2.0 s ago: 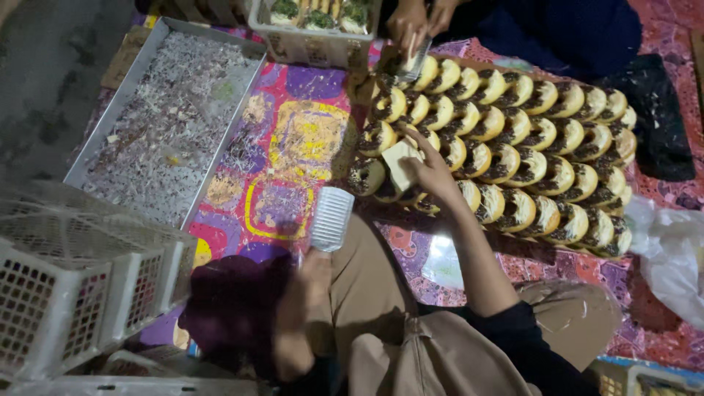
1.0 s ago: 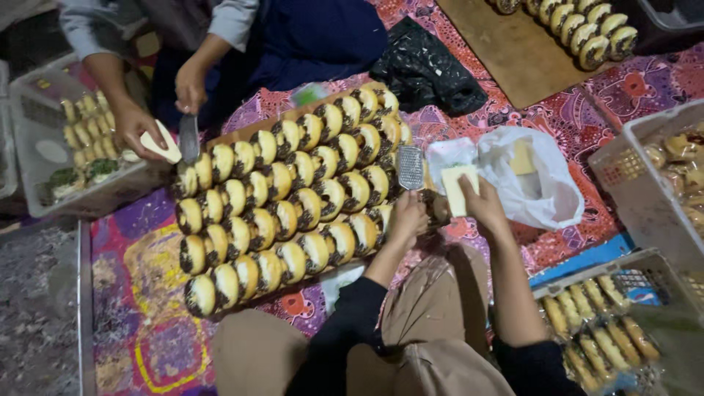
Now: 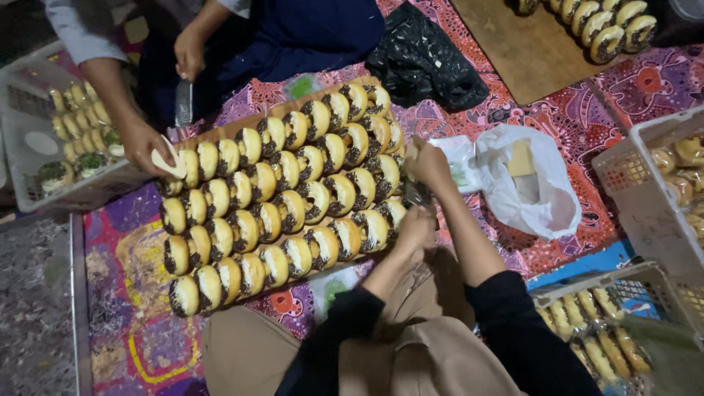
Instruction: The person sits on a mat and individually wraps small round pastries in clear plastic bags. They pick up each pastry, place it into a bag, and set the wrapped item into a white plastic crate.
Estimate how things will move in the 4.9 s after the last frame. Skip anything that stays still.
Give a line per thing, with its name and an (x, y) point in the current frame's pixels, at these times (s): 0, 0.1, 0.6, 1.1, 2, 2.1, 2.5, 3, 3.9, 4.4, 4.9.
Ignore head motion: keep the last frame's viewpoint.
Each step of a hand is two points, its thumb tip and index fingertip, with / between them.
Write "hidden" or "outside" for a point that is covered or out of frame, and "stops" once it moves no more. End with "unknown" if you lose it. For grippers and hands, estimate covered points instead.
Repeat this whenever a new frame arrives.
small metal hand grater: (416, 194) (424, 202) (391, 183) (389, 230) (362, 200) (368, 210) (348, 202) (352, 231) (333, 207) (314, 232) (315, 227)
pale block of cheese: (412, 154) (414, 156) (402, 173) (401, 160) (365, 175) (362, 168) (360, 181) (355, 174) (330, 175) (342, 181) (308, 199)
left hand: (423, 212)/(428, 217) (422, 229)/(427, 237) (401, 212)/(402, 204) (388, 255)/(396, 264) (370, 218)/(380, 230) (371, 230)/(380, 243) (352, 222)/(363, 238) (353, 256)/(364, 268) (347, 223)/(353, 235) (320, 253)/(334, 263) (327, 232)/(339, 225)
right hand: (409, 157)/(414, 133) (411, 157)/(419, 131) (404, 181)/(413, 148) (396, 166)/(408, 137) (363, 180)/(370, 153) (364, 173)/(369, 148) (365, 190)/(370, 159) (353, 173)/(359, 147) (332, 182)/(328, 165) (341, 181)/(348, 150) (311, 210)/(317, 190)

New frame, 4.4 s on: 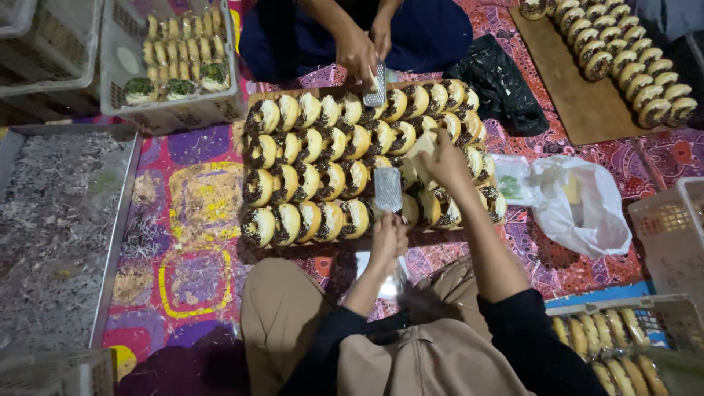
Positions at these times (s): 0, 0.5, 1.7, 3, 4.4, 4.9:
small metal hand grater: (387, 189) (381, 190) (413, 195) (184, 305) (131, 310) (340, 196)
pale block of cheese: (422, 152) (386, 162) (407, 158) (466, 190) (433, 195) (404, 195)
left hand: (387, 209)/(398, 222) (392, 197)/(403, 194) (404, 202)/(424, 218) (191, 310)/(197, 316) (150, 327)/(172, 332) (343, 223)/(355, 236)
right hand: (422, 151)/(436, 126) (386, 173)/(396, 156) (406, 148)/(413, 138) (474, 176)/(466, 179) (445, 193)/(409, 198) (400, 203)/(407, 190)

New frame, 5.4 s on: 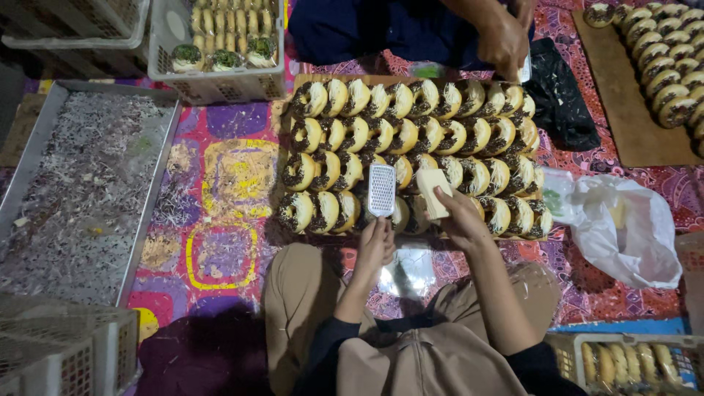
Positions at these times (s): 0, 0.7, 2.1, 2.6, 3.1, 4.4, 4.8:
small metal hand grater: (381, 190) (394, 174) (395, 176) (399, 199) (369, 203) (369, 171) (379, 188)
pale block of cheese: (435, 192) (400, 162) (399, 165) (402, 159) (471, 183) (375, 159) (369, 148)
left hand: (381, 218)/(391, 232) (408, 196)/(417, 203) (397, 184)/(420, 186) (391, 214)/(410, 232) (359, 224)/(382, 241) (370, 186)/(393, 184) (372, 203)/(398, 207)
right hand: (438, 190)/(429, 189) (399, 177)/(402, 143) (400, 178)/(404, 153) (398, 159)/(405, 137) (479, 197)/(474, 179) (374, 181)/(371, 147) (373, 155)/(373, 134)

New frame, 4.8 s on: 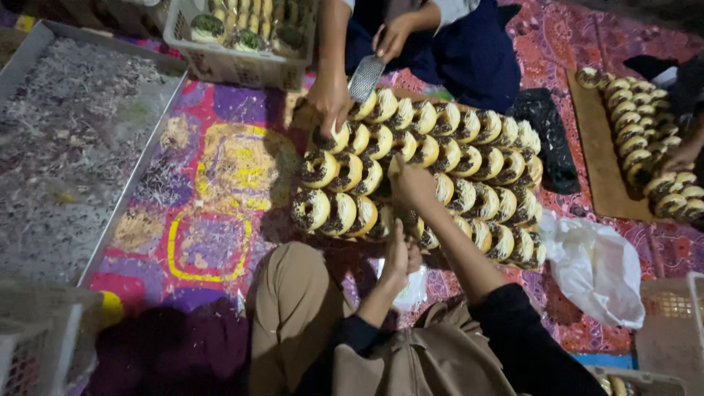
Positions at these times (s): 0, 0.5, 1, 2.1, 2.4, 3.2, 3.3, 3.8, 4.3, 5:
small metal hand grater: (403, 211) (400, 197) (399, 186) (375, 180) (372, 201) (358, 177) (359, 177) (344, 204) (337, 173) (387, 208)
pale block of cheese: (395, 168) (429, 180) (412, 180) (385, 172) (379, 170) (367, 169) (367, 166) (377, 154) (344, 163) (406, 167)
left hand: (395, 225)/(418, 233) (392, 213)/(406, 232) (399, 206)/(418, 207) (368, 200)/(369, 198) (375, 208)/(393, 216) (352, 193)/(368, 200) (354, 194)/(362, 197) (326, 227)/(352, 243) (329, 189)/(350, 200) (368, 224)/(390, 248)
right hand: (398, 176)/(401, 155) (433, 181)/(438, 158) (403, 198)/(412, 165) (384, 181)/(388, 156) (376, 176)/(378, 152) (363, 178)/(369, 161) (362, 174)/(370, 156) (379, 146)/(387, 134) (336, 171)/(346, 152) (408, 167)/(420, 144)

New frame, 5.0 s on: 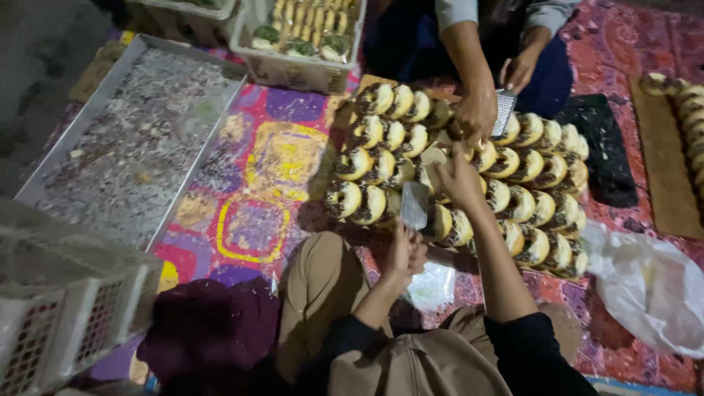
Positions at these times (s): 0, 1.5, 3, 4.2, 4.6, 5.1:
small metal hand grater: (414, 205) (361, 163) (644, 295) (693, 303) stops
pale block of cheese: (435, 165) (370, 156) (671, 289) (697, 317) stops
clear plastic bag with green logo: hidden hidden (431, 294) (425, 293) (300, 277) (363, 229)
left hand: (395, 219)/(415, 244) (356, 179)/(373, 205) (378, 324)/(379, 317) (371, 353)/(372, 345) (290, 313)/(271, 301) (371, 272)/(377, 255)
right hand: (436, 165)/(449, 143) (369, 171)/(372, 145) (642, 295)/(635, 304) (418, 282)/(418, 276) (312, 269)/(310, 266) (346, 250)/(344, 214)

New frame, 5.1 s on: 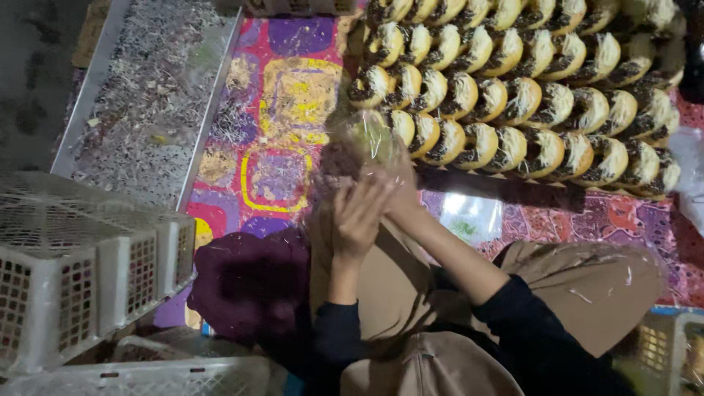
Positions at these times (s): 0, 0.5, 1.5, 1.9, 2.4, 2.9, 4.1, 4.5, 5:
doughnut with chocolate sprinkles and cheese: (368, 130) (367, 128) (397, 180) (465, 219) (538, 243) (478, 270) (391, 251) (415, 190) (418, 186)
clear plastic bag with green logo: (361, 154) (295, 171) (406, 182) (466, 223) (560, 250) (494, 274) (395, 251) (416, 191) (417, 187)
clear plastic bag with green logo: (471, 218) (471, 218) (471, 218) (471, 218) (471, 218) (471, 218) (471, 218) (457, 216) (503, 234)
left hand: (380, 201)/(385, 183) (276, 167)/(284, 161) (403, 187)/(407, 141) (415, 212)/(401, 191) (506, 274)/(510, 268) (469, 279)/(470, 277) (378, 257)/(371, 255) (395, 193)/(392, 180) (493, 232)/(502, 225)
right hand: (355, 181)/(347, 141) (368, 143)/(373, 88) (424, 209)/(472, 139) (465, 234)/(460, 184) (517, 281)/(512, 265) (564, 230)/(564, 218) (408, 254)/(406, 265) (474, 209)/(479, 206) (502, 249)/(489, 227)

